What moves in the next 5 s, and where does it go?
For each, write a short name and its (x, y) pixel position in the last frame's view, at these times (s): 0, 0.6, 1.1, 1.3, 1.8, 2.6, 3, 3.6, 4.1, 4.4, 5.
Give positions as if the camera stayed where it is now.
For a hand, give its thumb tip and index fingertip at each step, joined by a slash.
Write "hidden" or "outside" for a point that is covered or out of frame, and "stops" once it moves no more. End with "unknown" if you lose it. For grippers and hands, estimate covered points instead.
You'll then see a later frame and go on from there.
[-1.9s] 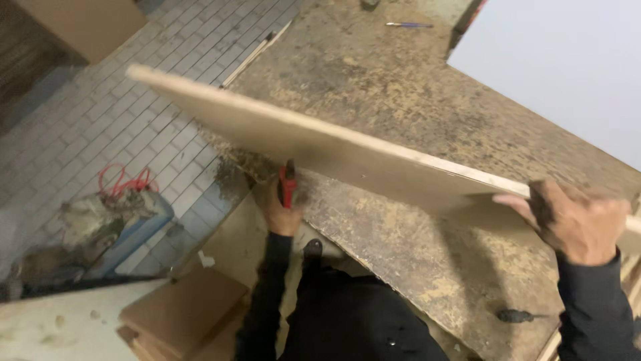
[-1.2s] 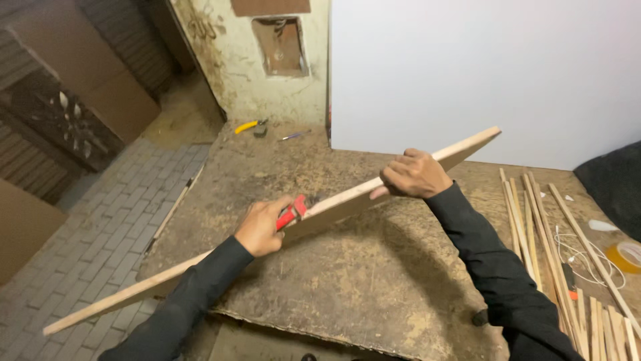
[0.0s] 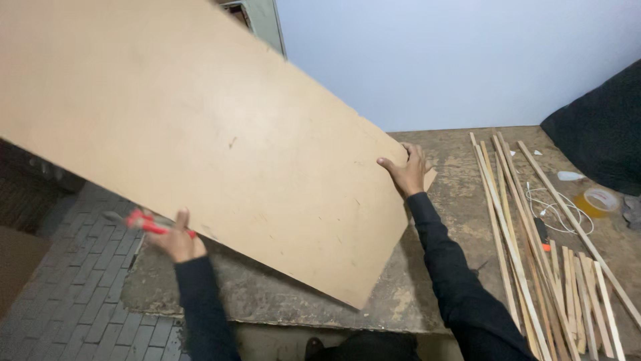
tan rectangular wooden board: (215, 140) (286, 257) (291, 260) (302, 260) (312, 261) stops
red-handled cutting pliers: (142, 223) (251, 324) (244, 329) (255, 333) (254, 323) (356, 290) (353, 290) (352, 289) (393, 305) (402, 297) (383, 282)
black-handled screwdriver: (475, 272) (475, 272) (475, 272) (475, 272) (475, 272) (441, 279) (432, 270) (426, 271) (425, 270) (426, 271) (431, 267)
left hand: (187, 209)/(145, 202) (270, 299)/(245, 308) (272, 314)/(244, 312) (283, 319)/(258, 315) (272, 331)/(257, 317) (368, 301)/(357, 287) (363, 299)/(354, 287) (360, 298)/(352, 289) (392, 300)/(375, 289) (405, 306)/(386, 281) (383, 305)/(378, 287)
right hand: (374, 157)/(398, 143) (368, 226)/(381, 205) (414, 313)/(442, 309) (429, 320)/(451, 318) (463, 334)/(480, 315) (438, 295)/(425, 280) (420, 284)/(408, 269) (417, 290)/(406, 273) (417, 290)/(411, 272) (415, 290)/(412, 271) (418, 283)/(413, 268)

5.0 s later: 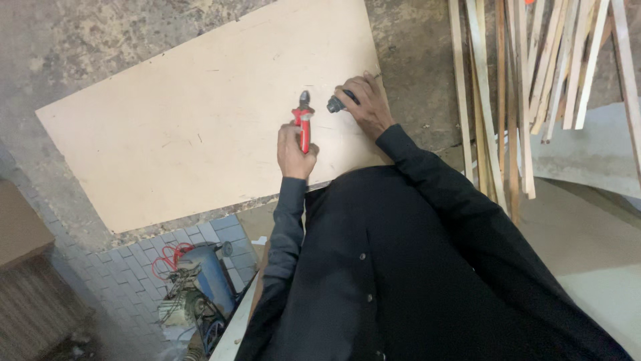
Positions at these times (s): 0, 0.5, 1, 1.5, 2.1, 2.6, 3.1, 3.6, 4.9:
red-handled cutting pliers: (303, 117) (303, 116) (304, 116) (304, 120) (352, 69) (355, 66) (350, 75) (351, 74) (401, 161)
black-handled screwdriver: (342, 100) (334, 93) (345, 113) (328, 115) (353, 133) (353, 135) (354, 134) (354, 133) (457, 160)
left hand: (312, 142)/(299, 128) (310, 143)/(300, 125) (312, 143)/(300, 126) (308, 146)/(301, 127) (343, 74)/(364, 57) (344, 70)/(353, 60) (335, 81)/(337, 71) (339, 78)/(340, 73) (385, 168)/(393, 159)
right hand: (343, 102)/(331, 88) (331, 102)/(327, 98) (339, 128)/(336, 106) (316, 132)/(327, 113) (347, 134)/(357, 127) (348, 135)/(357, 128) (349, 135)/(358, 128) (347, 133)/(358, 128) (439, 173)/(451, 174)

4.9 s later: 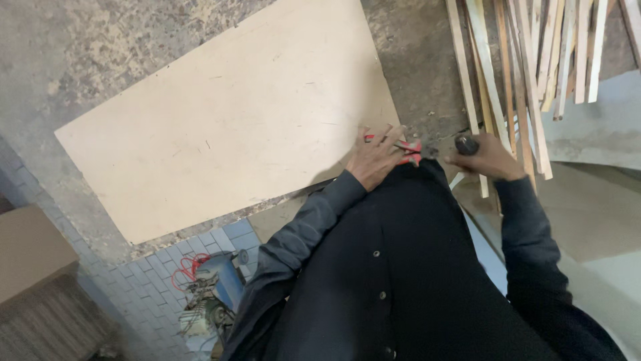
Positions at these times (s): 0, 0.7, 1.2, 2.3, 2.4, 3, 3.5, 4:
red-handled cutting pliers: (409, 151) (306, 139) (302, 138) (301, 140) (305, 139) (348, 131) (332, 134) (277, 150)
black-handled screwdriver: (466, 145) (426, 105) (353, 133) (365, 129) (362, 125) (362, 122) (361, 122) (356, 121)
left hand: (393, 160)/(400, 150) (307, 167)/(303, 146) (306, 166)/(301, 145) (305, 168)/(299, 147) (308, 166)/(302, 148) (342, 152)/(324, 121) (335, 154)/(323, 124) (315, 158)/(284, 139)
right hand: (449, 161)/(462, 162) (424, 116)/(427, 108) (357, 137)/(344, 129) (364, 126)/(362, 116) (361, 123)/(360, 113) (365, 126)/(365, 106) (361, 128)/(361, 108) (356, 126)/(356, 107)

